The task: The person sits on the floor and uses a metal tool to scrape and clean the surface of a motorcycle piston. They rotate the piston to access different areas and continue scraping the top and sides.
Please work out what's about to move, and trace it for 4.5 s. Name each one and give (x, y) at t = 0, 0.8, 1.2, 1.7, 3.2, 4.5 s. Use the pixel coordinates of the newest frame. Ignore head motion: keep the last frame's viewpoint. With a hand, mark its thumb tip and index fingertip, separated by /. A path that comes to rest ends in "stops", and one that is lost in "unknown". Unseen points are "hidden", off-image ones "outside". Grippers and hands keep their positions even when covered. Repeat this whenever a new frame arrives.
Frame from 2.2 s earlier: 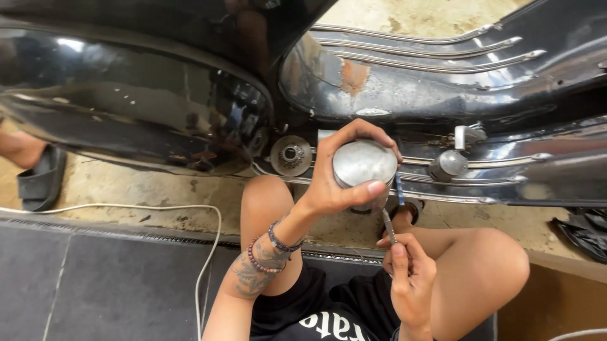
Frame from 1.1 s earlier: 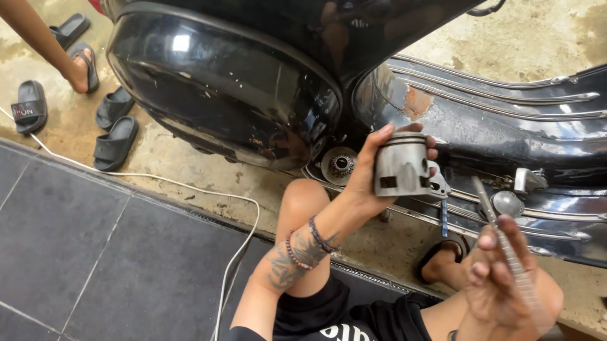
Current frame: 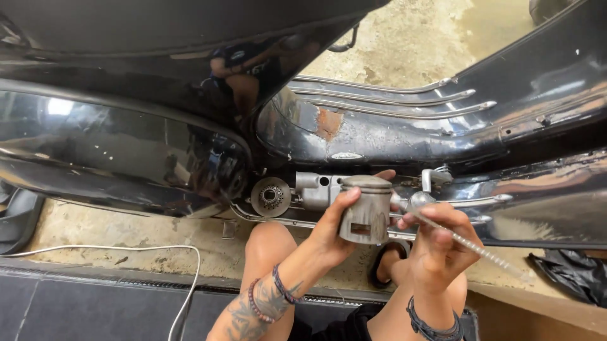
silver motorcycle piston: (365, 210) (376, 228) (375, 219) (371, 214) (419, 234) (384, 208)
long metal scraping tool: (467, 243) (476, 277) (478, 268) (462, 279) (477, 269) (475, 229)
left hand: (359, 191)/(394, 174) (364, 218)/(389, 197) (363, 210)/(388, 191) (367, 210)/(385, 186) outside/(271, 324) (375, 180)/(406, 179)
right hand: (441, 231)/(423, 214) (441, 252)/(420, 239) (431, 232)/(416, 227) (412, 247)/(396, 236) (440, 253)/(446, 190) (459, 222)/(426, 210)

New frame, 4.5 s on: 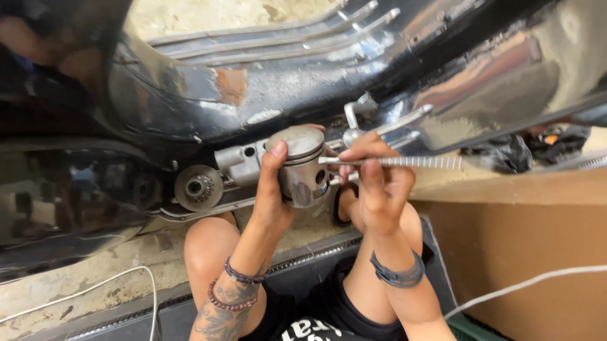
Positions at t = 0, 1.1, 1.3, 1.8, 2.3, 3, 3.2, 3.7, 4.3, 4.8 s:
silver motorcycle piston: (302, 167) (296, 171) (300, 170) (319, 172) (284, 176) (277, 173) (292, 172) (313, 160) (299, 154) (309, 164)
long metal scraping tool: (391, 162) (421, 193) (430, 192) (455, 187) (415, 169) (404, 194) (423, 173) (442, 190) (417, 198) (435, 204)
left hand: (279, 141)/(319, 125) (289, 170)/(315, 147) (298, 173)/(319, 146) (317, 177)/(338, 151) (279, 180)/(300, 147) (276, 181)/(297, 148) (290, 176)/(309, 147) (311, 161)/(332, 132) (285, 151)/(317, 124) (301, 164)/(327, 136)
right hand: (372, 161)/(341, 156) (375, 186)/(344, 183) (381, 188)/(347, 184) (410, 175)/(369, 176) (369, 167)/(333, 172) (355, 191)/(317, 192) (378, 169)/(341, 170) (391, 175)/(352, 174) (368, 177)/(330, 174) (384, 182)/(346, 175)

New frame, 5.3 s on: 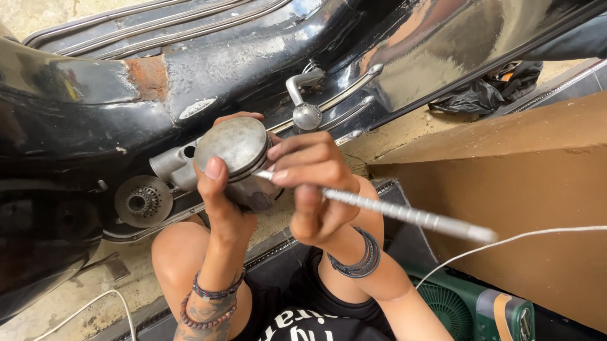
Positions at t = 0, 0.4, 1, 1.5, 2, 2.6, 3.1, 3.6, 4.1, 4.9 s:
silver motorcycle piston: (239, 162) (255, 162) (201, 179) (187, 182) (209, 171) (234, 159) (216, 178) (134, 202) (184, 186) (259, 148)
long metal scraping tool: (373, 205) (397, 185) (326, 202) (308, 219) (335, 185) (352, 175) (358, 149) (252, 216) (279, 208) (384, 172)
left hand: (215, 161)/(257, 118) (226, 160)/(273, 122) (176, 182)/(218, 138) (184, 182)/(197, 145) (220, 175)/(213, 134) (217, 182)/(228, 119) (245, 205)/(203, 134) (156, 212)/(118, 179) (219, 198)/(171, 153) (286, 152)/(256, 101)
right hand: (310, 187)/(275, 182) (332, 177)/(296, 171) (269, 198)/(247, 192) (261, 208)/(262, 184) (297, 187)/(291, 174) (311, 172)/(301, 163) (341, 156)/(325, 158) (207, 211)/(203, 185) (233, 207)/(229, 183) (346, 148)/(327, 137)

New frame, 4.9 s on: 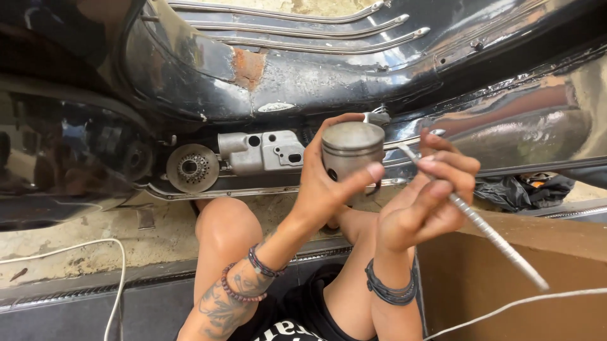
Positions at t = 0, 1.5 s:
silver motorcycle piston: (352, 157) (295, 164)
long metal scraping tool: (471, 214) (402, 238)
left hand: (381, 169)/(362, 120) (272, 137)/(312, 115)
right hand: (447, 183)/(422, 169) (379, 216)/(369, 191)

